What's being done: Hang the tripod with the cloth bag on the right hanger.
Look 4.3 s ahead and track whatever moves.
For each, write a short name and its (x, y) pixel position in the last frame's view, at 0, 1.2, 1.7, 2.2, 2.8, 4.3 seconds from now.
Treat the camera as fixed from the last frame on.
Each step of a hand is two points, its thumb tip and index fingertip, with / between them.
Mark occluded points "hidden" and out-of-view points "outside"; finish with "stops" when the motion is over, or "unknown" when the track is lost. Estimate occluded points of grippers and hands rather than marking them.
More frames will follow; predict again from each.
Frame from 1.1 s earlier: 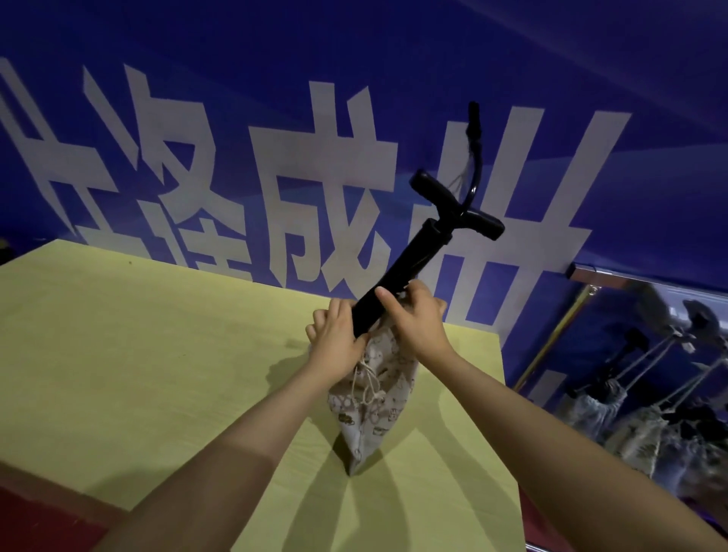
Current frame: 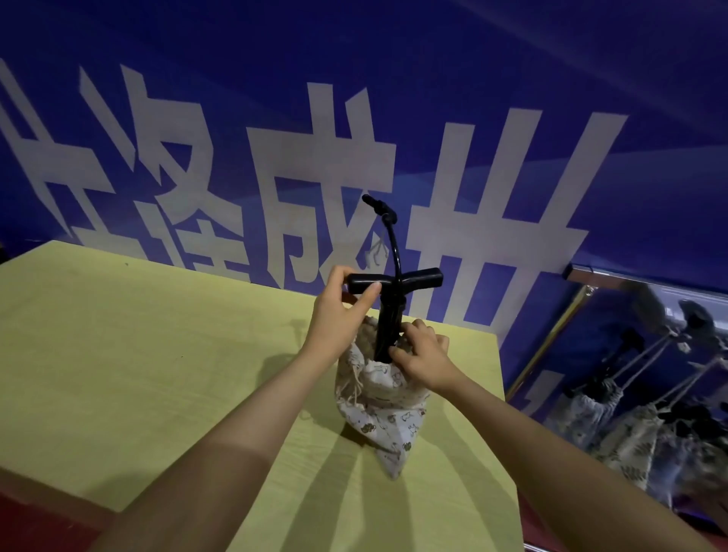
black T-handle air pump (tripod): (390, 307) (401, 286) (399, 278) (406, 302) (486, 298) (610, 393)
white patterned drawstring cloth bag: (382, 401) (399, 391) (397, 385) (476, 404) (564, 439) outside
left hand: (377, 282)/(362, 281) (392, 281)/(392, 266) (398, 280)/(390, 276) (408, 304)/(410, 284) (559, 314)/(544, 328) (664, 420)/(643, 429)
right hand: (390, 343)/(392, 327) (423, 311)/(419, 311) (444, 249)/(435, 250) (465, 193)/(452, 183) (595, 215)/(583, 218) outside

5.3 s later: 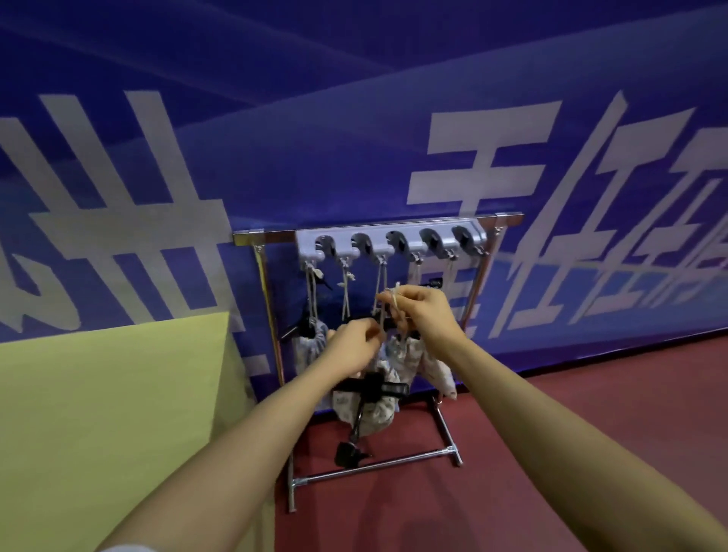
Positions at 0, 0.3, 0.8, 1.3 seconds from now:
black T-handle air pump (tripod): (371, 388) (464, 385) (536, 362) (495, 302)
white patterned drawstring cloth bag: (366, 407) (464, 396) (534, 389) (480, 321)
left hand: (386, 332)/(388, 336) (445, 314)/(448, 320) (503, 299)/(506, 309) (477, 256)/(483, 262)
right hand: (388, 295)/(384, 306) (458, 299)/(444, 306) (519, 279)/(514, 294) (496, 248)/(494, 250)

